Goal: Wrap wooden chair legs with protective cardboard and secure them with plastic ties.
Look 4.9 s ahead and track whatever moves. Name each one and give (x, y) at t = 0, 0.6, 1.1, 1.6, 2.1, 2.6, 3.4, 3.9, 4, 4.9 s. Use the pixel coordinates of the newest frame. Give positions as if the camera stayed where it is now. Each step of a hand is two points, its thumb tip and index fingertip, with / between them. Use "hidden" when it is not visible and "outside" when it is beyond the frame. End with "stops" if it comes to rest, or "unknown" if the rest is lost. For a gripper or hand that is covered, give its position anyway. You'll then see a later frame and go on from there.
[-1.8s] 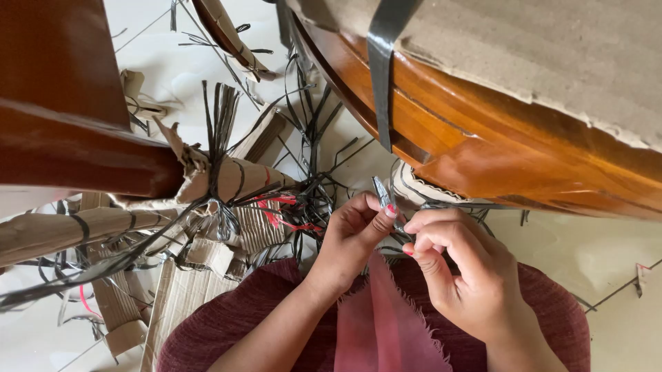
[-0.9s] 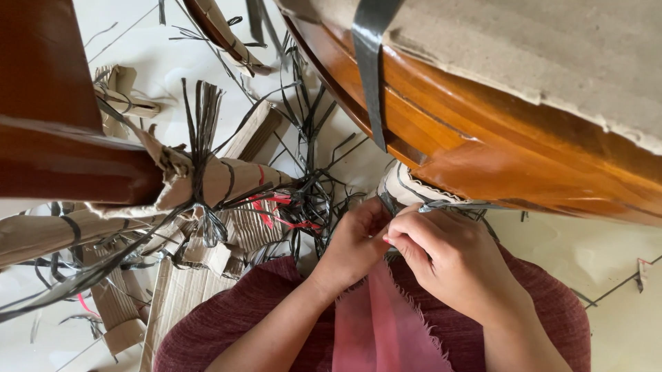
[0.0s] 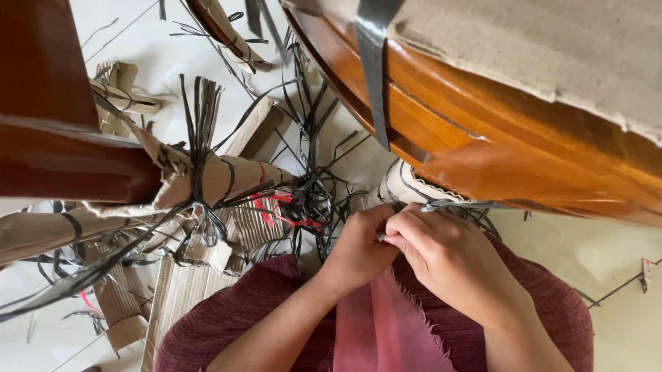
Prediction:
black plastic tie: (383, 237) (412, 229) (426, 241) (424, 240) (390, 217) (399, 216) (404, 204) (422, 220) (427, 214) (417, 214)
left hand: (391, 238)/(385, 240) (417, 234)/(414, 243) (418, 247)/(419, 237) (414, 254)/(421, 236) (341, 232)/(361, 231) (370, 236)/(378, 249) (350, 207)/(375, 224) (409, 246)/(408, 220) (412, 261)/(417, 219) (408, 213)/(416, 218)
right hand: (393, 235)/(400, 238) (429, 229)/(423, 227) (444, 233)/(442, 234) (455, 227)/(449, 230) (468, 219)/(470, 231) (439, 227)/(435, 229) (447, 212)/(440, 214) (450, 223)/(446, 228) (450, 232)/(444, 232) (430, 221)/(429, 212)

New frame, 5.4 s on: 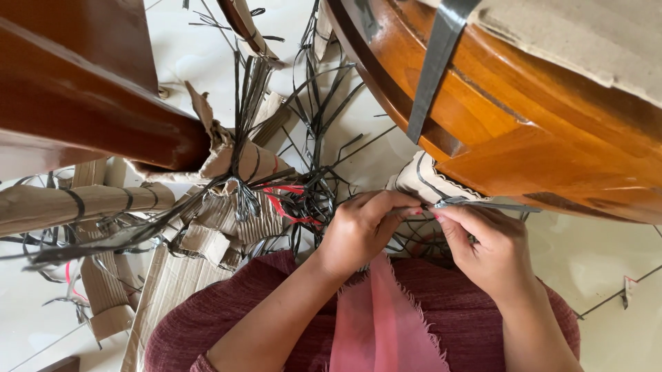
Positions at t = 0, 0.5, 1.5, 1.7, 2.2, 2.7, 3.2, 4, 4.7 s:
left hand: (416, 205)/(422, 198) (401, 200)/(402, 192) (404, 236)/(409, 203) (401, 222)/(390, 184) (411, 222)/(372, 162) (406, 220)/(373, 158) (408, 211)/(389, 183) (419, 217)/(393, 180) (425, 227)/(407, 211)
right hand: (443, 210)/(436, 215) (433, 220)/(425, 224) (420, 209)/(419, 243) (421, 213)/(422, 243) (420, 221)/(420, 246) (417, 222)/(423, 243) (424, 226)/(423, 254) (422, 219)/(428, 212) (428, 225)/(421, 221)

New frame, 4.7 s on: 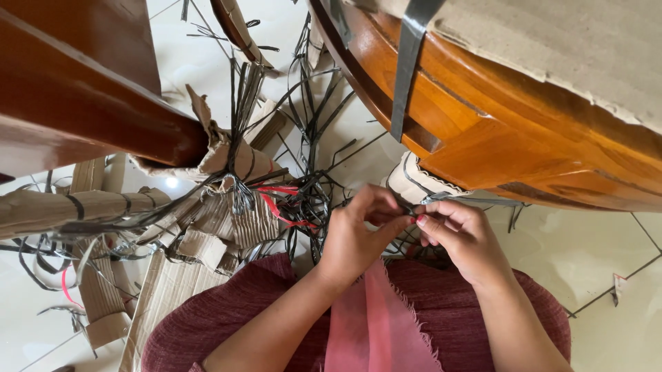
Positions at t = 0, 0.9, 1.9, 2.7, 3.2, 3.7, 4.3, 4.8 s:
black plastic tie: (410, 208) (415, 210) (400, 201) (396, 194) stops
black plastic tie: hidden hidden hidden hidden hidden (385, 224) (400, 224) (386, 207)
left hand: (416, 222)/(398, 207) (413, 215)/(411, 207) (360, 211)/(359, 197) (371, 312)/(371, 306) (381, 309)/(371, 303) (369, 236)/(360, 210) (364, 222)/(366, 225) (361, 198)/(358, 167)
right hand: (419, 221)/(413, 218) (419, 224)/(414, 221) (422, 205)/(421, 199) (376, 239)/(375, 224) (373, 237)/(378, 232) (401, 243)/(391, 235) (442, 226)/(443, 224) (431, 175)/(431, 184)

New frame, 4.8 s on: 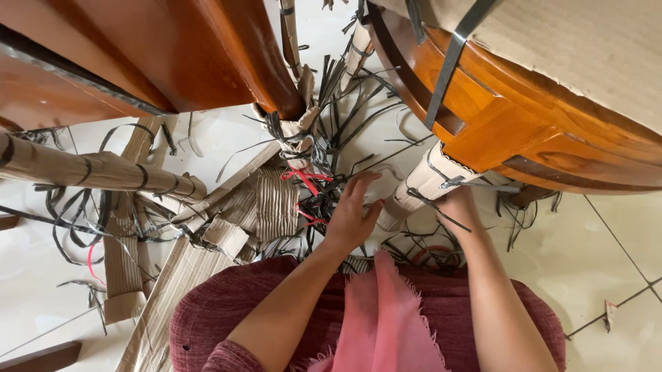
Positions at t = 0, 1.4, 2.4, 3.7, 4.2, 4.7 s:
black plastic tie: (398, 215) (387, 215) (409, 233) (408, 219) (407, 219) (408, 230)
left hand: (379, 200)/(380, 172) (385, 197)/(394, 188) (401, 230)/(402, 230) (403, 213)/(410, 209) (406, 210)/(407, 205) (402, 233)/(405, 233)
right hand: (441, 189)/(440, 197) (422, 193)/(424, 200) (425, 238)/(418, 239) (415, 225)/(412, 224) (408, 237)/(403, 229) (402, 219)/(402, 214)

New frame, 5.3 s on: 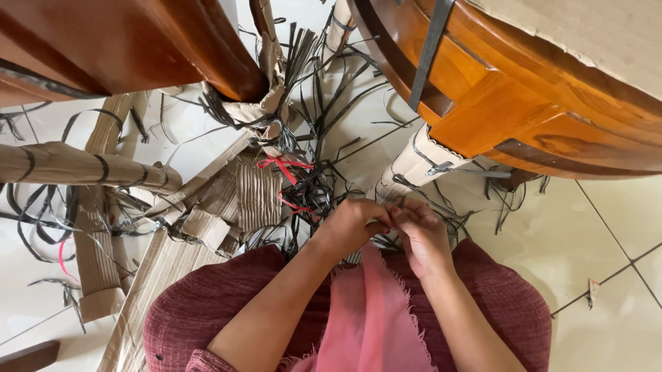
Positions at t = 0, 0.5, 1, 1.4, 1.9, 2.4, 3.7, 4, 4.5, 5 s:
black plastic tie: (390, 217) (388, 215) (376, 215) (389, 197) (390, 206) (390, 207) (389, 212) stops
left hand: (387, 223)/(392, 221) (381, 214)/(378, 212) (354, 176)/(364, 184) (353, 163)/(361, 179) (387, 197)/(386, 200) (383, 199)/(379, 195) (391, 205)/(391, 205) stops
right hand: (391, 211)/(396, 203) (396, 219)/(400, 217) (390, 224)/(390, 222) (411, 204)/(412, 200) (394, 220)/(389, 211) (394, 221)/(393, 214) (391, 231)/(388, 230) (388, 229)/(387, 230) (382, 237)/(385, 243) (388, 226)/(391, 233)

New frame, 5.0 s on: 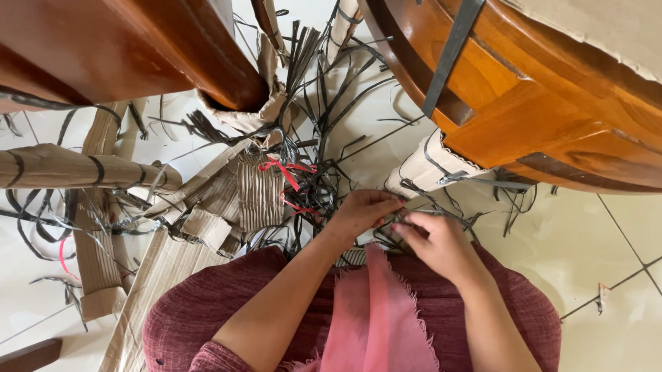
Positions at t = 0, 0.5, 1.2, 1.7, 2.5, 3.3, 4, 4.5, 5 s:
black plastic tie: (398, 216) (403, 215) (400, 213) (399, 215) (404, 213) (412, 215) (416, 212) (418, 214) (398, 210)
left hand: (401, 202)/(400, 202) (399, 203)/(399, 204) (400, 205)/(400, 208) (399, 211)/(400, 209) (394, 213)/(399, 213) (391, 196)/(398, 186) (404, 202)/(406, 198) (403, 203)/(411, 197) (400, 210)/(404, 189)
right hand: (395, 229)/(398, 236) (407, 225)/(403, 214) (408, 223)/(400, 216) (400, 226)/(399, 220) (414, 217)/(410, 208) (405, 205)/(405, 202) (407, 208)/(409, 204) stops

